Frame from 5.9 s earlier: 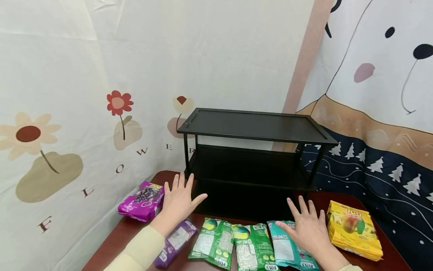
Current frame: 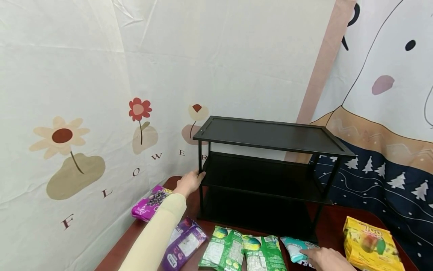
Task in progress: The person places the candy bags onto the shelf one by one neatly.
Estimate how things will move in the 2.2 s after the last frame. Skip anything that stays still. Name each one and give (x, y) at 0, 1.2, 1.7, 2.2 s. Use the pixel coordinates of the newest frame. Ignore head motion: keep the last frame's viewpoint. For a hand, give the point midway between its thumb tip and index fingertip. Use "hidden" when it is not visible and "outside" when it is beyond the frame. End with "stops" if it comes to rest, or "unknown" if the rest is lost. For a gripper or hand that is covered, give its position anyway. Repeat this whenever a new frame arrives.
teal Fox's mint candy bag: (300, 251) (313, 253) (315, 254) (317, 255)
right hand: (298, 262) (305, 241) unknown

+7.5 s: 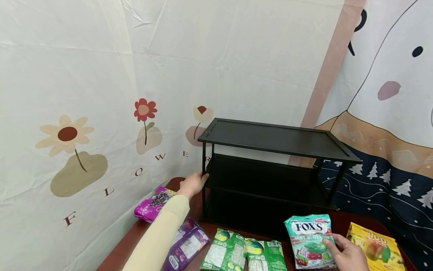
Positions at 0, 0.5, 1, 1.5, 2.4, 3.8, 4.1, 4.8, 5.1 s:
teal Fox's mint candy bag: (311, 242) (309, 227) (305, 212) (307, 200) (316, 170) (325, 137) (323, 139) (320, 145) (316, 144)
right hand: (319, 237) (320, 226) (317, 211) (318, 200) (329, 170) (339, 132) unknown

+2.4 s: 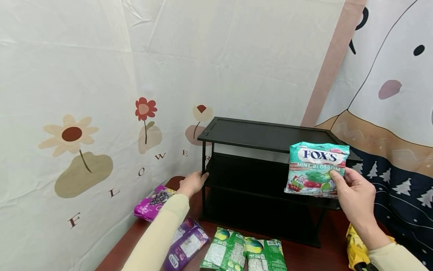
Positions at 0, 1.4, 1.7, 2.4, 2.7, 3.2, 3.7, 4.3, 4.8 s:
teal Fox's mint candy bag: (316, 169) (325, 137) (323, 139) (320, 144) (315, 143) (315, 143) (314, 140) (311, 138) (309, 137)
right hand: (329, 169) (339, 131) unknown

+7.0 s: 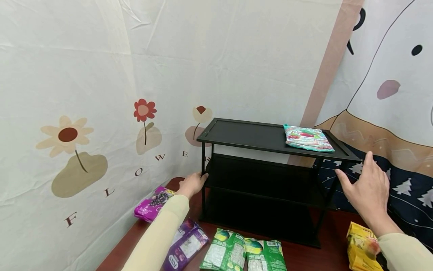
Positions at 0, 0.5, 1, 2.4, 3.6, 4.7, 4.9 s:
right hand: (349, 162) (347, 172) (336, 182) (325, 194) stops

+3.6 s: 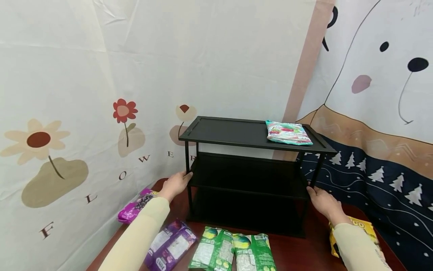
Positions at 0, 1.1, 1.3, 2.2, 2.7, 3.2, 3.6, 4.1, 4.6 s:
purple Fox's candy bag: (170, 245) (170, 245) (170, 245) (171, 244) (170, 244) (169, 240) (165, 232) (165, 227) (170, 222)
left hand: (184, 171) (166, 204) (167, 210) (166, 230) (161, 233) (160, 226) (158, 218) (157, 212) (165, 211)

